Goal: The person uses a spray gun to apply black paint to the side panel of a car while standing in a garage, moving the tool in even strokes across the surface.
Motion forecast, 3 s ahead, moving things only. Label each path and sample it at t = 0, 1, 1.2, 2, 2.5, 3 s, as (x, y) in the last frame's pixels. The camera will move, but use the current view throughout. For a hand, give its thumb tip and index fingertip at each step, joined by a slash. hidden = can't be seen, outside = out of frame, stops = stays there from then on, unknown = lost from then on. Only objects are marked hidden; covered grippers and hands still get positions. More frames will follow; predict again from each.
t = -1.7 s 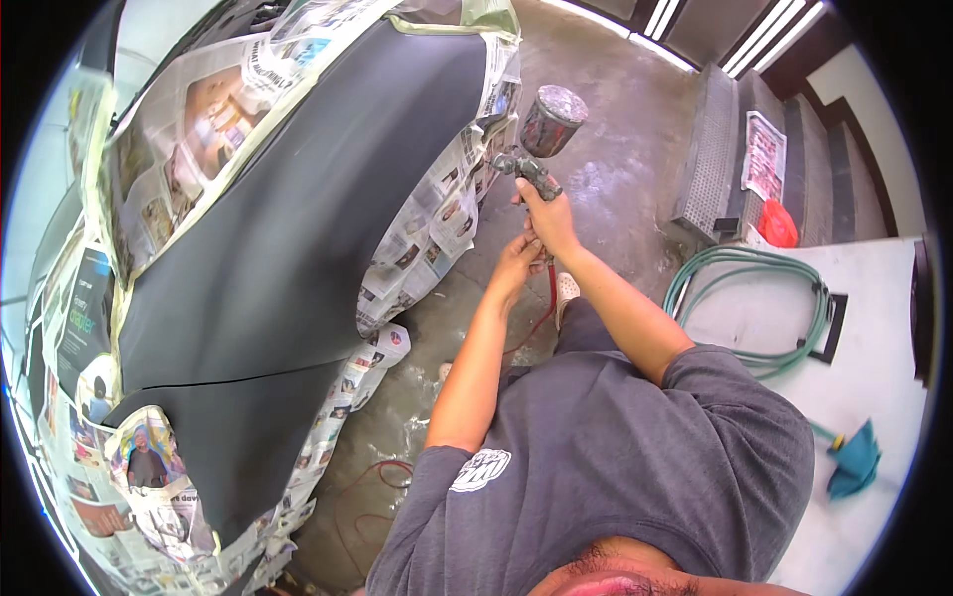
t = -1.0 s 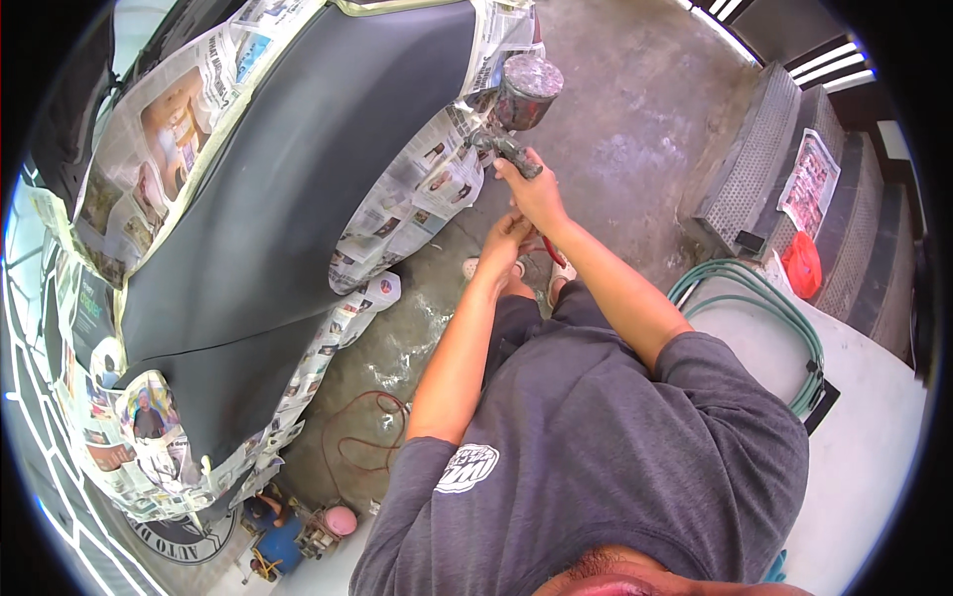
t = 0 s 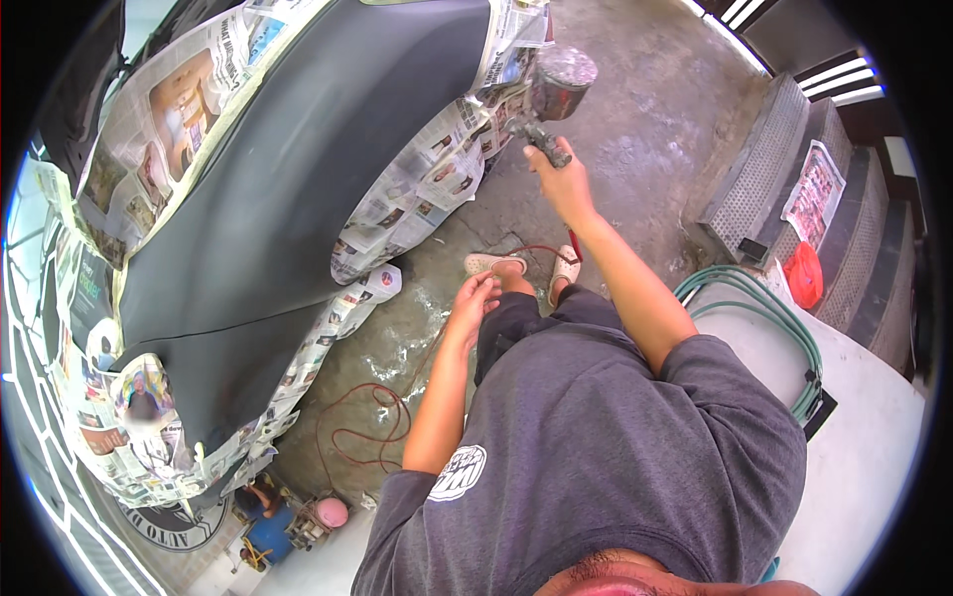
paint spray gun with metal cup: (548, 112) (557, 92) (526, 125) (416, 232) (433, 258) (407, 273)
red air hose: (533, 247) (535, 245) (529, 243) (425, 313) (423, 317) (393, 346)
left hand: (490, 280)/(494, 272) (488, 280)/(496, 287) (511, 262)/(521, 265) (497, 271)/(499, 259) (494, 277)/(495, 265) (442, 360)/(446, 350)
right hand: (528, 151)/(536, 151) (536, 135)/(544, 135) (522, 177)/(530, 169) (442, 277)/(437, 250) (461, 280)/(441, 260) (427, 311)/(422, 289)

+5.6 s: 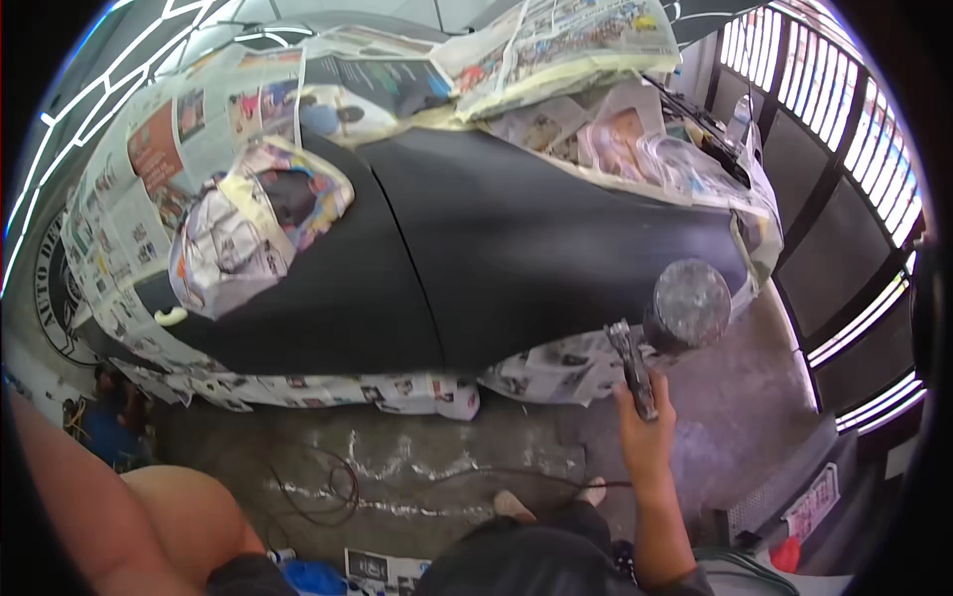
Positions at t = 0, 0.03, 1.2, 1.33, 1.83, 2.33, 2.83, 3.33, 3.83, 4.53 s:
paint spray gun with metal cup: (664, 328) (651, 326) (534, 284) (562, 276) (686, 281) (675, 245) (702, 247) (741, 253) (751, 270) (737, 392)
red air hose: (514, 472) (509, 476) (542, 481) (559, 472) (637, 458) (633, 435) (633, 445) (656, 444) (678, 436) (677, 466)
left hand: (373, 536)/(388, 512) (376, 530)/(391, 503) (547, 416)/(557, 405) (564, 408)/(575, 400) (655, 416)/(662, 408) (604, 453)/(608, 440) (589, 463)/(596, 449) (586, 458)/(592, 445) (626, 307)/(627, 303) (661, 203)/(665, 195)
right hand: (604, 394)/(622, 374) (605, 391)/(623, 373) (508, 349)/(521, 345) (531, 341)/(544, 335) (659, 332)/(659, 333) (653, 290)/(649, 291) (675, 278)/(676, 284) (721, 283)/(717, 292) (732, 310)/(727, 304) (709, 429)/(720, 412)

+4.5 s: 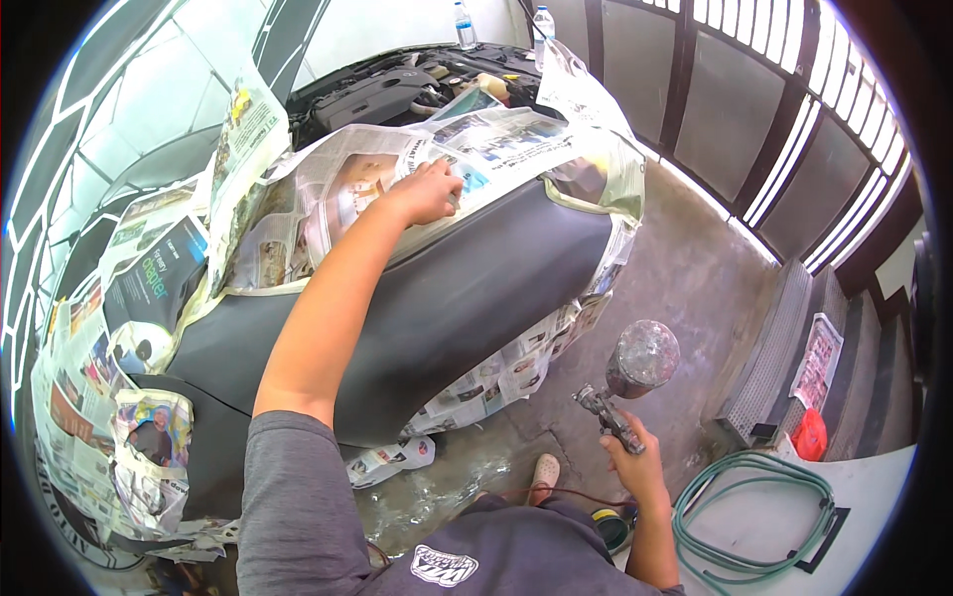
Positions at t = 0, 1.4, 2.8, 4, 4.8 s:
paint spray gun with metal cup: (627, 384) (621, 388) (588, 228) (395, 246) (500, 292)
red air hose: (573, 493) (605, 499) (556, 490) (495, 504) (521, 517)
left hand: (450, 216)/(454, 201) (407, 241)/(433, 229) (478, 501)/(477, 483) (477, 514)/(477, 496) (483, 507)/(484, 487)
right hand: (600, 443)/(613, 412) (594, 446)/(607, 415) (567, 280)/(577, 285) (398, 283)/(429, 300) (498, 352)/(513, 352)

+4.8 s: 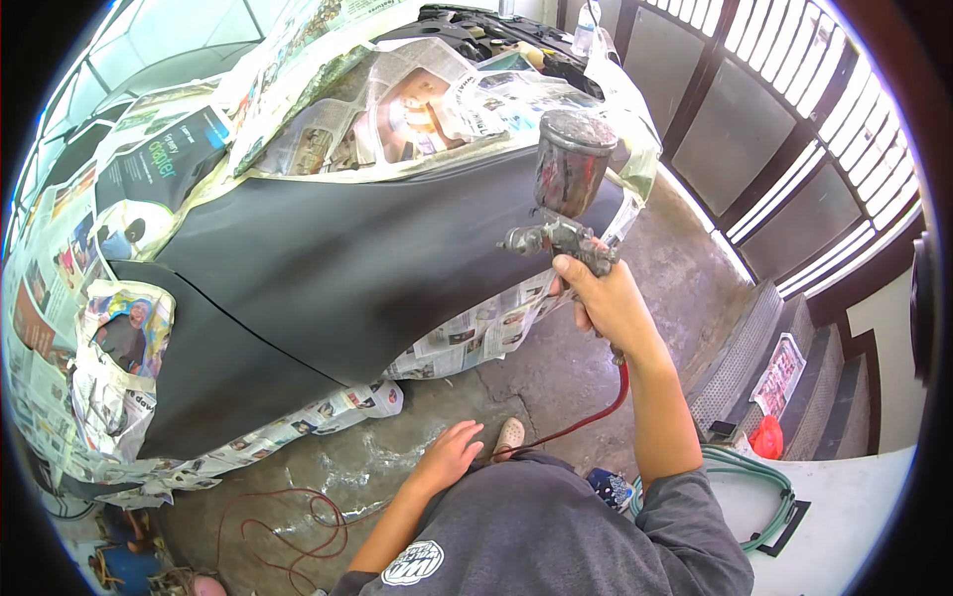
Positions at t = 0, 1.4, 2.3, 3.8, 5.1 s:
paint spray gun with metal cup: (566, 206) (618, 241) (521, 288) (414, 426) (432, 391)
red air hose: (558, 434) (567, 436) (517, 453) (407, 474) (390, 507)
left hand: (480, 446)/(480, 427) (512, 461)/(516, 438) (503, 476)/(505, 454) (448, 547)/(438, 537) (413, 467)/(407, 457)
right hand: (558, 259)/(564, 266) (598, 287)/(600, 283) (495, 366)/(509, 342) (438, 444)/(422, 427) (422, 407)/(424, 398)

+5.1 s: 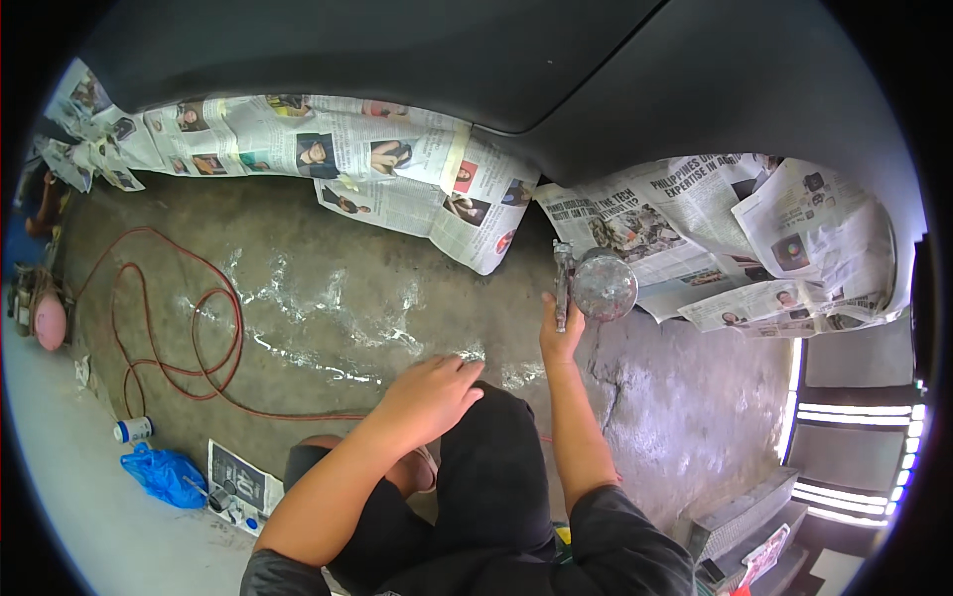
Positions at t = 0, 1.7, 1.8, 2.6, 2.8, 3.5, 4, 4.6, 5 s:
paint spray gun with metal cup: (590, 286) (661, 280) (675, 277) (818, 328) (874, 367) (836, 334) (911, 320) (830, 230) (721, 211)
red air hose: (335, 417) (477, 465) (480, 465) (555, 528) (570, 547) (548, 542) (557, 580) (493, 529) (478, 512)
left hand: (478, 395)/(478, 366) (458, 389)/(451, 355) (456, 387)/(449, 354) (450, 367)/(444, 335) (447, 358)/(440, 329) (465, 362)/(460, 335) (467, 367)/(461, 337) (475, 365)/(465, 343) (476, 369)/(468, 342)
right hand: (546, 297)/(563, 286) (623, 345)/(650, 322) (632, 342)/(659, 319) (765, 383)/(770, 359) (832, 387)/(828, 370) (764, 382)/(783, 364) (850, 374)/(854, 353) (742, 320)/(769, 301) (658, 323)/(688, 292)

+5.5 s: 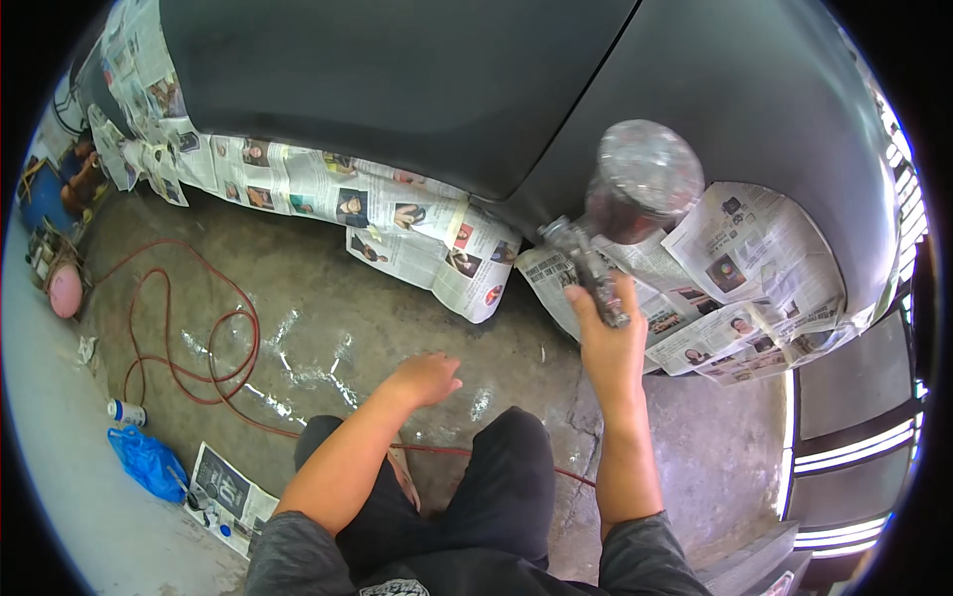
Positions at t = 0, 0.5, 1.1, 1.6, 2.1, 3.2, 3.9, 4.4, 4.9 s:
paint spray gun with metal cup: (619, 221) (766, 182) (709, 217) (850, 263) (779, 87) hidden hidden hidden hidden
red air hose: (442, 450) (438, 453) (579, 374) (695, 365) (191, 78) hidden (370, 217) (290, 210) (322, 141)
left hand: (458, 385)/(454, 366) (460, 381)/(453, 364) (481, 426)/(478, 410) (343, 552)/(347, 521) (161, 346)/(186, 332) (176, 278)/(190, 279) (204, 226)/(209, 235) (202, 231)/(208, 239) (199, 234)/(201, 245)
right hand: (570, 292)/(595, 280) (706, 251)/(719, 252) (644, 297)/(659, 273) (828, 306)/(827, 311) (713, 35)/(733, 122) unknown

